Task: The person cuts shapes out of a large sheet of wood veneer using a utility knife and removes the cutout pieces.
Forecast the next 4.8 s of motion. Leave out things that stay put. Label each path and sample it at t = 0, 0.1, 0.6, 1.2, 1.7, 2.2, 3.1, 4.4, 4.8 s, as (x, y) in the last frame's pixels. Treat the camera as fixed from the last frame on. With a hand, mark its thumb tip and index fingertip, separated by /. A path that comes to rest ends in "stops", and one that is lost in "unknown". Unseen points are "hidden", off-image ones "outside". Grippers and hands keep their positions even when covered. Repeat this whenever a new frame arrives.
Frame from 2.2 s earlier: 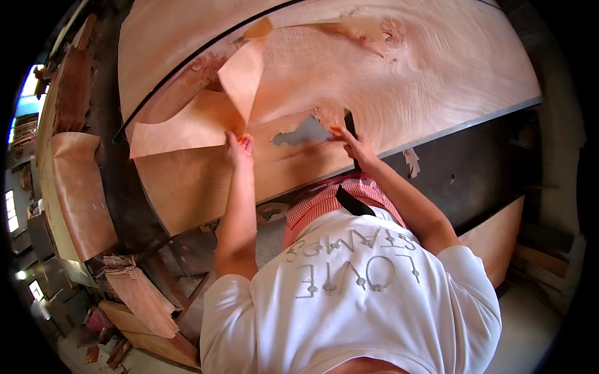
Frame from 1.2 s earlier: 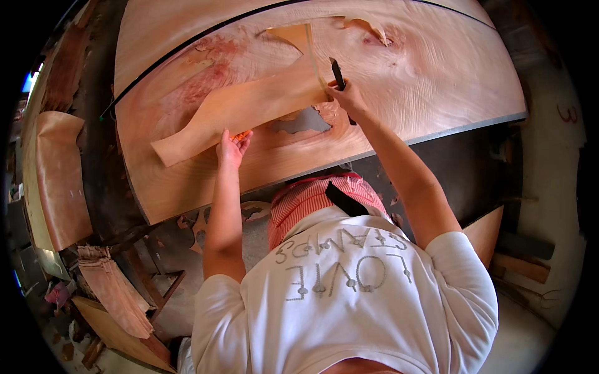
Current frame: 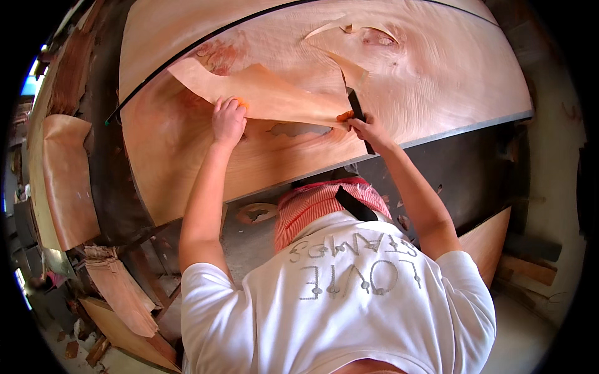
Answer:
black utility knife: (359, 118) (364, 120) (369, 125) (364, 128) (349, 133) (380, 140) (353, 115) (358, 109) (352, 106)
long irregular veneer scrap: (267, 96) (273, 100) (283, 147) (273, 113) (271, 108) (246, 97) (261, 124) (275, 137) (271, 138)
left hand: (243, 115)/(244, 110) (247, 114)/(249, 110) (253, 150)/(247, 149) (302, 132)/(306, 113) (337, 139)/(339, 131) (312, 123)/(309, 115) (345, 162)/(342, 144) (237, 129)/(232, 129) (253, 139)/(245, 127)
right hand: (350, 120)/(341, 121) (355, 125)/(347, 125) (364, 136)/(364, 131) (351, 133)/(351, 135) (341, 143)/(342, 143) (372, 151)/(371, 150) (339, 119)/(345, 122) (347, 117)/(354, 116) (344, 113)/(353, 111)

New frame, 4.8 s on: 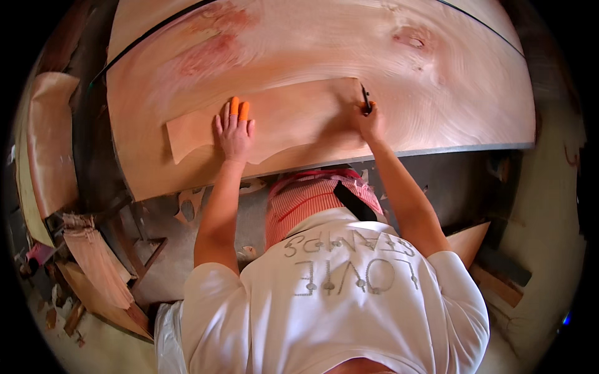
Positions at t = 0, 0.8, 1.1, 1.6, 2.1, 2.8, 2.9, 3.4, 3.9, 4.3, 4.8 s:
black utility knife: (366, 101) (276, 125) (250, 121) (286, 138) (357, 123) (277, 101) (259, 102) (299, 82) (343, 88) (348, 105) (356, 137)
left hand: (252, 120)/(245, 105) (237, 120)/(227, 105) (231, 122)/(225, 106) (247, 119)/(225, 107) (249, 120)/(226, 106) (248, 120)/(224, 108) (248, 120)/(223, 107) (248, 120)/(225, 108) (273, 117)/(269, 97) (301, 115)/(298, 95) (300, 116)/(300, 94)
right hand: (355, 107)/(365, 106) (289, 137)/(280, 122) (262, 133)/(259, 125) (305, 150)/(298, 143) (376, 116)/(351, 120) (301, 92)/(284, 98) (282, 90)/(265, 98) (322, 81)/(309, 81) (355, 94)/(348, 88) (359, 121)/(352, 104) (358, 157)/(360, 147)

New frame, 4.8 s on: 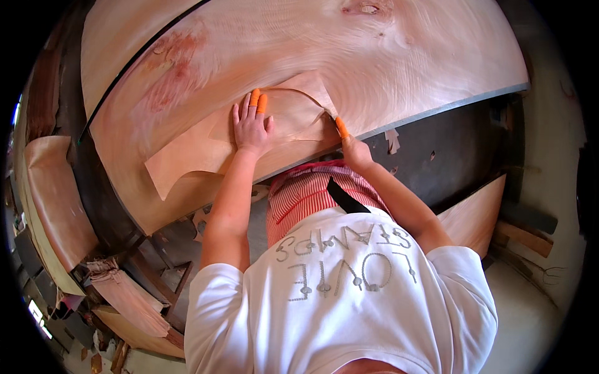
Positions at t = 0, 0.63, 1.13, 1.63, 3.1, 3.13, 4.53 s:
black utility knife: (336, 122) (338, 94) (323, 92) (314, 107) (318, 106) (324, 107) hidden
long irregular veneer scrap: (234, 131) (232, 131) (222, 138) (203, 147) hidden hidden hidden
leaf-shaped veneer patch: (285, 114) (285, 114) (285, 114) (285, 114) (257, 116) (257, 117) (246, 120)
left hand: (271, 119)/(264, 98) (268, 119)/(262, 102) (269, 118)/(265, 104) (208, 172)/(195, 173) (293, 125)/(295, 114) (293, 125)/(296, 114) (285, 128)/(283, 116)
right hand: (343, 143)/(344, 132) (326, 102)/(331, 101) (318, 96)/(311, 99) (306, 105)/(303, 103) (311, 99)/(307, 103) (319, 99)/(314, 102) unknown

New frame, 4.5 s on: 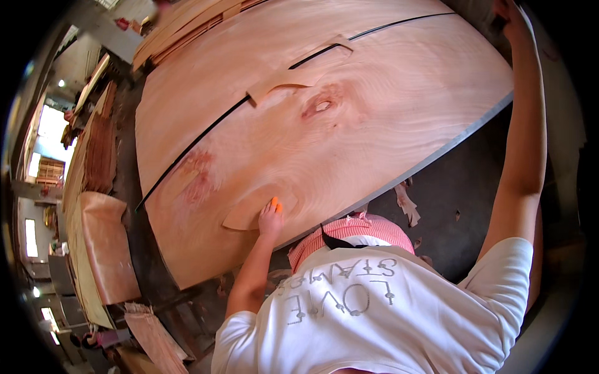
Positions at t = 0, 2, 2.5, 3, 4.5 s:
left hand: (281, 214)/(279, 205) (283, 216)/(282, 204) (281, 216)/(281, 205) (286, 211)/(286, 202) (292, 211)/(294, 199)

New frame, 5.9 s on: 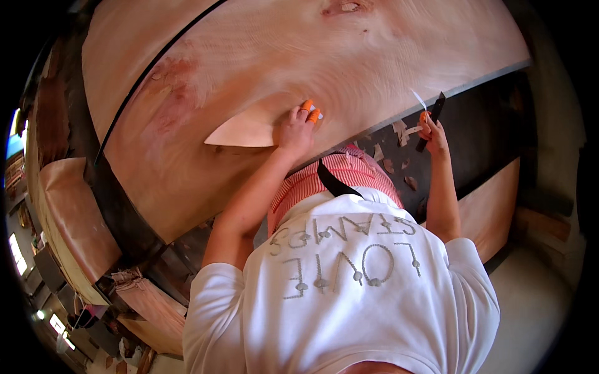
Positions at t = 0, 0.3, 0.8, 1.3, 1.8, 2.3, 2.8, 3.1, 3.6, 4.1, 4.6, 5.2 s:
black utility knife: (431, 120) (383, 111) (289, 96) (293, 96) (299, 101) (296, 101) (262, 114) (244, 138) (243, 139) (278, 109) (284, 110) (287, 96)
white tape strip: (422, 110) (365, 106) (273, 98) (277, 95) (280, 98) (279, 101) (246, 117) (220, 142) (230, 148) (257, 108) (261, 102) (282, 105)
left hand: (311, 131)/(318, 116) (296, 131)/(293, 113) unknown
right hand: (426, 114)/(423, 119) (372, 108)/(368, 114) (276, 95)/(274, 103) (280, 93)/(277, 99) (285, 97)/(282, 104) (283, 99)/(282, 106) (249, 116)/(250, 124) (229, 144)/(236, 147) (238, 150)/(245, 150) (263, 109)/(261, 115) (268, 108)/(267, 113) (286, 110)/(291, 116)

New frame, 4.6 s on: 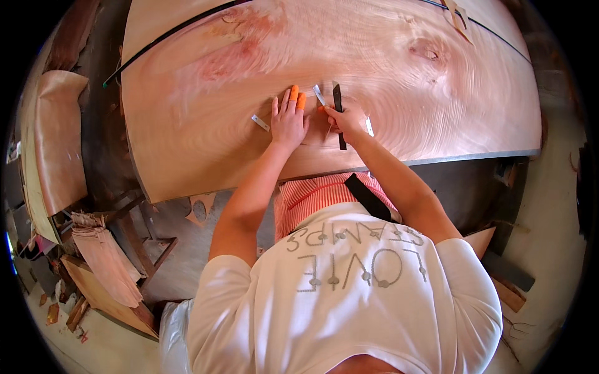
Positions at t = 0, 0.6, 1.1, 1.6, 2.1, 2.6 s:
black utility knife: (340, 115) (345, 103) (341, 154) (373, 160) (413, 231) (444, 174)
white tape strip: (321, 97) (338, 109) (331, 152) (364, 165) hidden hidden
large wood veneer sheet: (328, 77) (328, 77) (328, 77) (328, 77) (328, 77) (360, 64)
left hand: (307, 116)/(302, 95) (314, 110)/(318, 97) (325, 173)/(330, 152) (325, 170)/(329, 149) (276, 166)/(288, 165) (272, 139)/(278, 147)
right hand: (326, 106)/(322, 110) (341, 115)/(341, 123) (333, 160)/(330, 165) (371, 171)/(366, 173) (410, 239)/(411, 240) (440, 177)/(435, 172)

